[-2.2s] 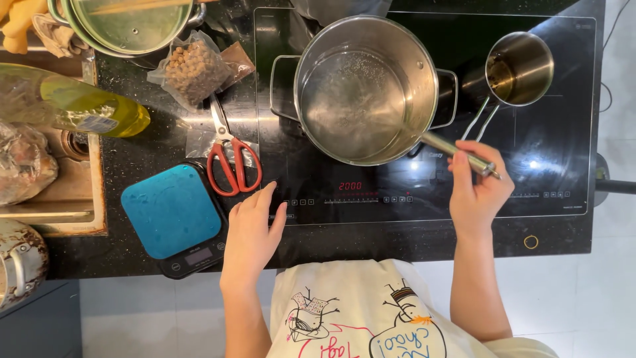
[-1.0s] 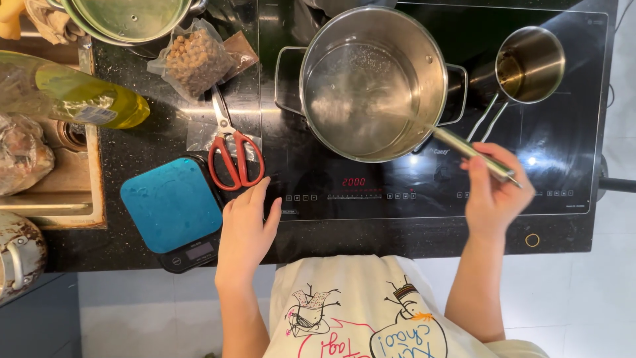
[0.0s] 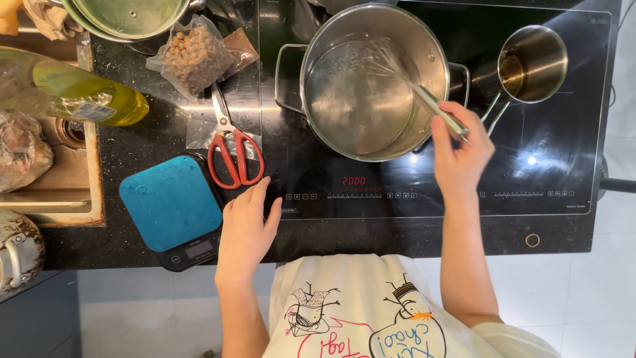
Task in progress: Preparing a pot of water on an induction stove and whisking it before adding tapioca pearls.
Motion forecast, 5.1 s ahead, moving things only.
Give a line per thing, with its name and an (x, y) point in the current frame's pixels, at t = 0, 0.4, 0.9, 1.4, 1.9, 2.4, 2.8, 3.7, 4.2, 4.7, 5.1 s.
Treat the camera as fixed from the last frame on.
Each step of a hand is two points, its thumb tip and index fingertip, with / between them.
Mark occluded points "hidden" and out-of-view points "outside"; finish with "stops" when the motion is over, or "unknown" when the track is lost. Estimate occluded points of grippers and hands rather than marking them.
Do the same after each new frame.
steel wire whisk: (418, 92) (400, 133) (422, 124) (432, 134) (432, 134) stops
right hand: (439, 116)/(445, 103) (436, 137)/(434, 129) (462, 140)/(463, 133) (468, 150)/(471, 142) (467, 152)/(472, 143) (465, 154)/(470, 146) stops

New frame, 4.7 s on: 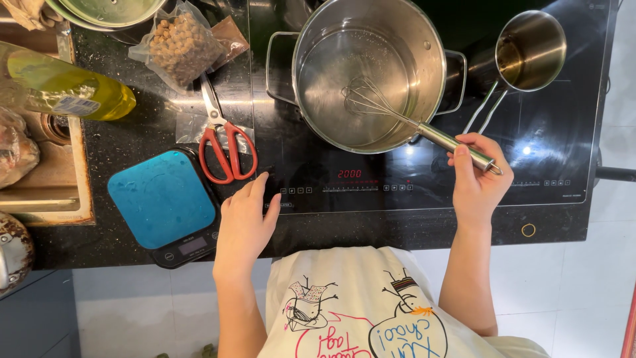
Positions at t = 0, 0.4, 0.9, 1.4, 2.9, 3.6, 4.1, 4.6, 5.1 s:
steel wire whisk: (422, 127) (423, 128) (422, 128) (422, 129) (404, 135) (434, 101) (422, 106) (435, 123) (463, 127)
right hand: (460, 145)/(461, 138) (460, 145)/(461, 139) (460, 146)/(461, 139) (459, 147)/(461, 140) (441, 136)/(439, 128) (476, 98)/(474, 99) (470, 109)/(465, 105) (482, 128)/(477, 123) (514, 151)/(507, 146)

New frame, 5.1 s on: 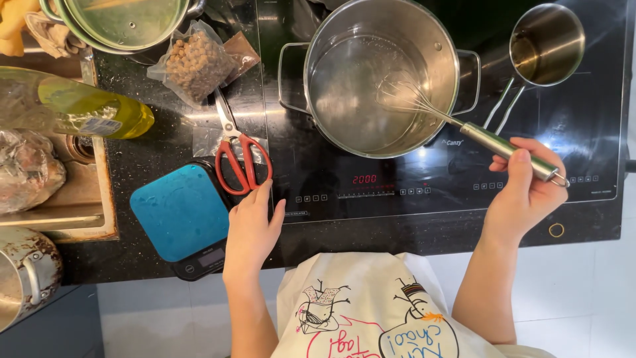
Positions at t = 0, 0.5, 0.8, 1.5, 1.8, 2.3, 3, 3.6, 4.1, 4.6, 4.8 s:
steel wire whisk: (469, 129) (470, 133) (470, 134) (472, 137) (472, 138) (474, 137) (471, 139) stops
right hand: (521, 152)/(514, 147) (521, 156)/(514, 151) (520, 157)/(515, 151) (522, 160)/(516, 153) (522, 161)/(517, 155) (525, 163)/(519, 156) (522, 163)/(516, 156) stops

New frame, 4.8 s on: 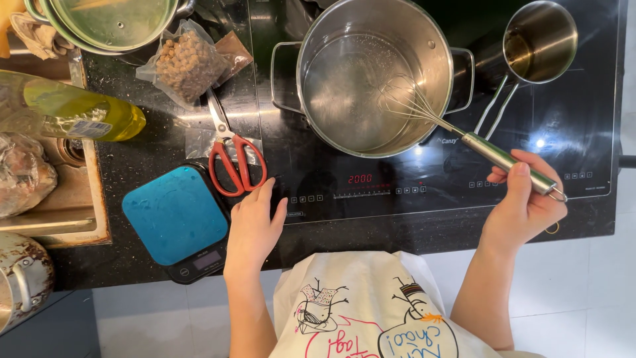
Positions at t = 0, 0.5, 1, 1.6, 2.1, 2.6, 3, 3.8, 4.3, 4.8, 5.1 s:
steel wire whisk: (470, 139) (461, 119) (402, 118) (464, 126) (480, 130) (479, 132) (476, 133) (476, 134) (469, 136) (464, 133) (462, 132)
right hand: (521, 164)/(515, 157) (501, 138)/(500, 129) (447, 124)/(442, 116) (516, 145)/(507, 140) (539, 162)/(530, 154) (536, 163)/(528, 154) (531, 162)/(523, 154) (532, 163)/(524, 155) (528, 163)/(521, 154) (516, 158)/(509, 151) (509, 156)/(506, 149)

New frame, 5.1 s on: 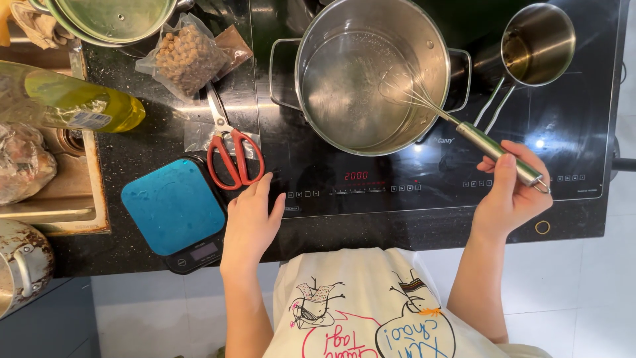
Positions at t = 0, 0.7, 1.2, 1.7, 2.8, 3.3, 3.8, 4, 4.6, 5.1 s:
steel wire whisk: (463, 128) (456, 130) (446, 141) (435, 146) (438, 140) stops
right hand: (509, 154)/(507, 147) (496, 157)/(499, 146) (481, 159)/(486, 150) (469, 161)/(471, 158) (474, 151)/(474, 148) stops

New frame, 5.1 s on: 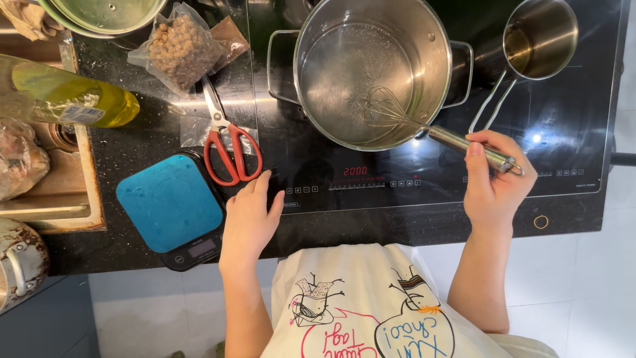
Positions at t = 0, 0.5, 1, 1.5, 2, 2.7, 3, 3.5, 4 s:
steel wire whisk: (438, 133) (436, 134) (436, 134) (437, 134) (434, 135) (456, 151) (466, 144) (453, 138) (463, 127)
left hand: (281, 193)/(267, 171) (282, 192)/(268, 170) (281, 192)/(268, 170) (281, 192)/(267, 170) (282, 191)/(268, 169) (273, 184)/(267, 165) (271, 188)/(263, 171) (278, 197)/(269, 181) (289, 181)/(282, 164)
right hand: (474, 143)/(472, 141) (472, 143)/(469, 142) (471, 144)/(470, 141) (472, 144)/(469, 142) (468, 143)/(466, 142) (491, 180)/(491, 173) (513, 192)/(516, 181) (542, 185)/(521, 173) (557, 180)/(533, 166)

